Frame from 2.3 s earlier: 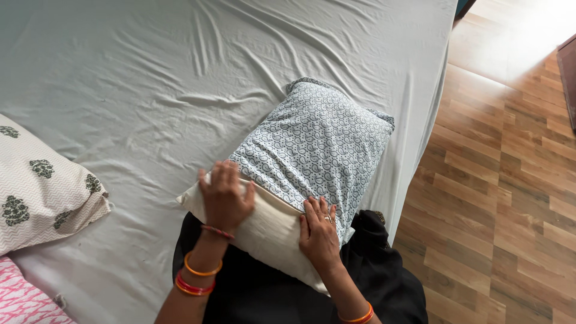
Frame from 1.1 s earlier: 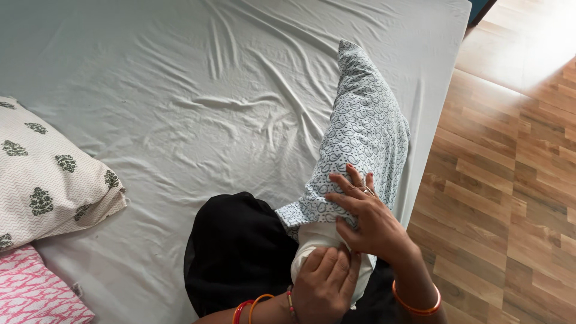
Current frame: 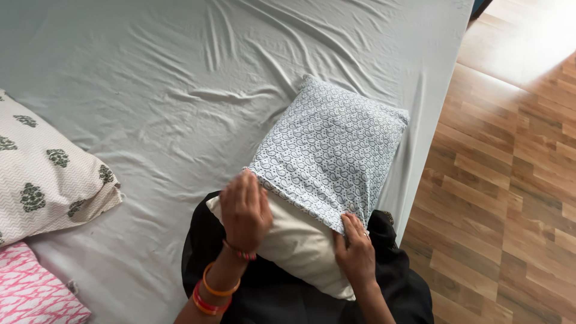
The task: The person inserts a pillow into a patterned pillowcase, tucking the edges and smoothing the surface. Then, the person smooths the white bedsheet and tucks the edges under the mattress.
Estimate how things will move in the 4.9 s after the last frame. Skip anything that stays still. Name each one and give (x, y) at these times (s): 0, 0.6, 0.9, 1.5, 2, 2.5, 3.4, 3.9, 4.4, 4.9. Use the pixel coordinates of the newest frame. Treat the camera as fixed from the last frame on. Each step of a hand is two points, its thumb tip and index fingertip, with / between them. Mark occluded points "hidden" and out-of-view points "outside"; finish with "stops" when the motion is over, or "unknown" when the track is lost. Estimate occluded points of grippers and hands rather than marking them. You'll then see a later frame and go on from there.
blue paisley pillowcase: (328, 148) (330, 144) (329, 135) (327, 136) (325, 143) (325, 157) (331, 158) (346, 148) (356, 153) (355, 146)
plain cream pillow: (292, 241) (274, 218) (267, 195) (263, 198) (263, 204) (264, 207) (286, 237) (323, 235) (349, 268) (340, 255)
left hand: (263, 189)/(254, 174) (340, 262)/(351, 248) (318, 218)/(323, 198) (324, 232)/(326, 194) (325, 228)/(333, 210) (349, 240)/(353, 227) (273, 207)/(247, 187) (345, 260)/(333, 232) (347, 238)/(356, 221) (318, 236)/(330, 223)
right hand: (338, 231)/(345, 215) (360, 218)/(363, 214) (355, 223)/(357, 213) (336, 237)/(341, 229) (357, 232)/(347, 231) (356, 237)/(350, 238) (305, 220)/(316, 195) (344, 201)/(337, 185) (363, 234)/(360, 219) (367, 243)/(364, 224)

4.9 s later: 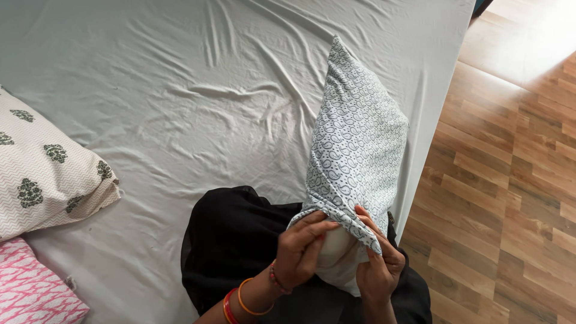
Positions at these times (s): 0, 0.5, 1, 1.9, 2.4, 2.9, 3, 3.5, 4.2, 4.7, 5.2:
blue paisley pillowcase: (356, 144) (356, 145) (342, 161) (330, 164) stops
plain cream pillow: (340, 254) (323, 247) (297, 234) (279, 214) (287, 208) (282, 215) (279, 217) (278, 218) (269, 222) (329, 253) (325, 257)
left hand: (318, 235)/(330, 222) (294, 208)/(281, 184) (279, 210)/(284, 208) (258, 214)/(264, 220) (245, 218)/(249, 212) (267, 227)/(273, 208) (256, 228)/(258, 211) (252, 222)/(249, 219) (236, 236)/(231, 235) (256, 214)/(251, 213) (248, 218)/(245, 212)
right hand: (367, 242)/(365, 223) (365, 236)/(358, 218) (300, 241)/(316, 213) (278, 215)/(290, 189) (304, 207)/(309, 183) (296, 212)/(300, 191) (294, 215)/(298, 194) (293, 215)/(296, 194) (285, 221)/(281, 218) (274, 216)/(273, 207) (248, 241)/(254, 207)

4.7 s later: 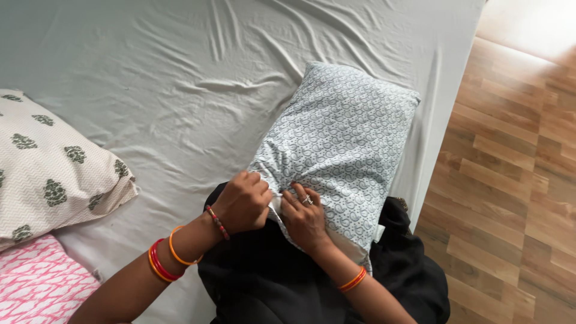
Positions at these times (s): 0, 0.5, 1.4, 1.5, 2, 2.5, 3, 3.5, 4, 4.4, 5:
blue paisley pillowcase: (338, 153) (335, 154) (321, 152) (323, 153) (321, 155) (314, 155) (313, 152) (313, 155) stops
plain cream pillow: (340, 241) (336, 245) (313, 223) (318, 225) (308, 221) (287, 212) (278, 206) (283, 213) (287, 213) (287, 212) (283, 207)
left hand: (265, 205)/(260, 204) (258, 209)/(255, 203) (248, 176)/(242, 174) (248, 175)/(243, 174) (246, 177)/(247, 175) (331, 265)/(332, 245) (330, 260)/(327, 247) (322, 252)/(323, 251) (332, 269)/(338, 249) (325, 256)/(329, 249) (247, 187)/(251, 177)
right hand: (283, 206)/(282, 198) (259, 232)/(264, 198) (316, 255)/(326, 250) (322, 258)/(332, 253) (333, 256)/(343, 255) (332, 264)/(338, 261) (333, 258)/(339, 253) (344, 262)/(347, 251) (351, 254)/(348, 245) (343, 248)/(340, 242) (345, 241)/(336, 230)

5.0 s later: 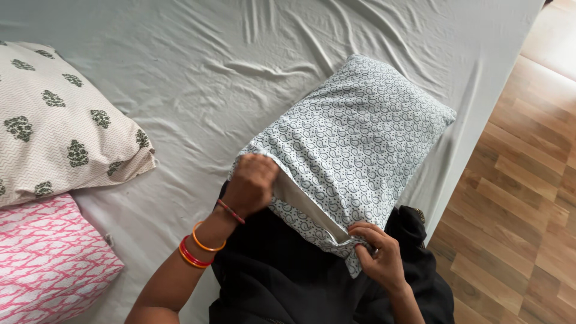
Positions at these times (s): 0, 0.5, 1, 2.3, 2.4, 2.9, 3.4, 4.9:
blue paisley pillowcase: (344, 153) (350, 153) (344, 165) (355, 178) (357, 182) (361, 184) (355, 194) (344, 189)
plain cream pillow: (301, 201) (301, 208) (296, 248) hidden hidden hidden hidden hidden
left hand: (268, 176)/(273, 166) (265, 157)/(272, 146) (258, 212)/(258, 210) (306, 136)/(303, 143) (312, 149)/(307, 157) (340, 201)/(329, 207) (308, 184)/(306, 191) (301, 168)/(289, 151)
right hand: (359, 245)/(351, 232) (324, 220)/(337, 200) (326, 252)/(337, 267) (325, 278)/(332, 276) (338, 267)/(340, 261) (339, 115)/(375, 96) (335, 156)/(353, 179) (379, 246)/(393, 234)

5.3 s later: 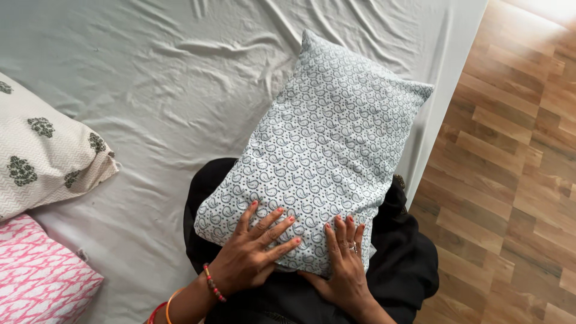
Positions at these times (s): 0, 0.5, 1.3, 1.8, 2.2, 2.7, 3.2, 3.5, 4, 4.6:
blue paisley pillowcase: (315, 160) (315, 154) (310, 144) (305, 145) (304, 149) (305, 156) (307, 157) (309, 157) (321, 155) (322, 153)
plain cream pillow: hidden hidden hidden hidden (272, 240) (229, 211) (216, 206) (232, 210) (246, 229) (253, 234)
left hand: (282, 255)/(300, 236) (287, 268)/(279, 263) (271, 176)/(262, 157) (231, 188)/(236, 176) (261, 239)/(261, 226) (201, 210)/(194, 200) (174, 184)/(170, 181) (185, 184)/(182, 180) (219, 200)/(223, 199) (227, 200)/(219, 201)
right hand: (301, 269)/(330, 224) (310, 251)/(303, 224) (316, 250)/(333, 232) (288, 259)/(300, 252) (295, 289)/(303, 282) (315, 260)/(320, 252) (266, 224)/(271, 180) (269, 220)/(260, 199) (268, 231)/(267, 205) (279, 231)/(270, 222)

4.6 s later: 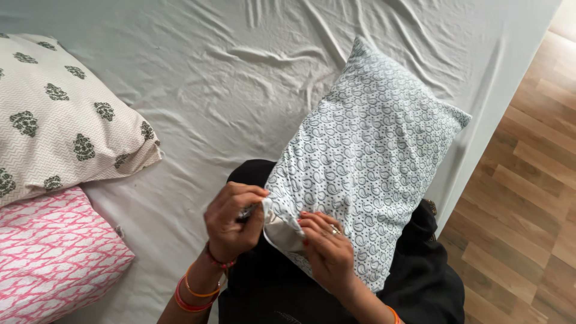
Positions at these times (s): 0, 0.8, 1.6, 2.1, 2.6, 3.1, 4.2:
blue paisley pillowcase: (360, 167) (352, 165) (342, 155) (334, 149) (335, 151) (332, 150) (331, 150)
left hand: (265, 199)/(258, 199) (241, 179)/(240, 176) (242, 105)/(245, 96) (336, 280)/(332, 257) (317, 243)/(327, 235) (329, 267)/(321, 253) (320, 260)/(332, 243)
right hand: (306, 237)/(299, 227) (246, 221)/(245, 194) (307, 232)/(309, 222) (325, 210)/(315, 196) (354, 252)/(359, 225) (348, 239)/(353, 233) (341, 248)/(344, 225)

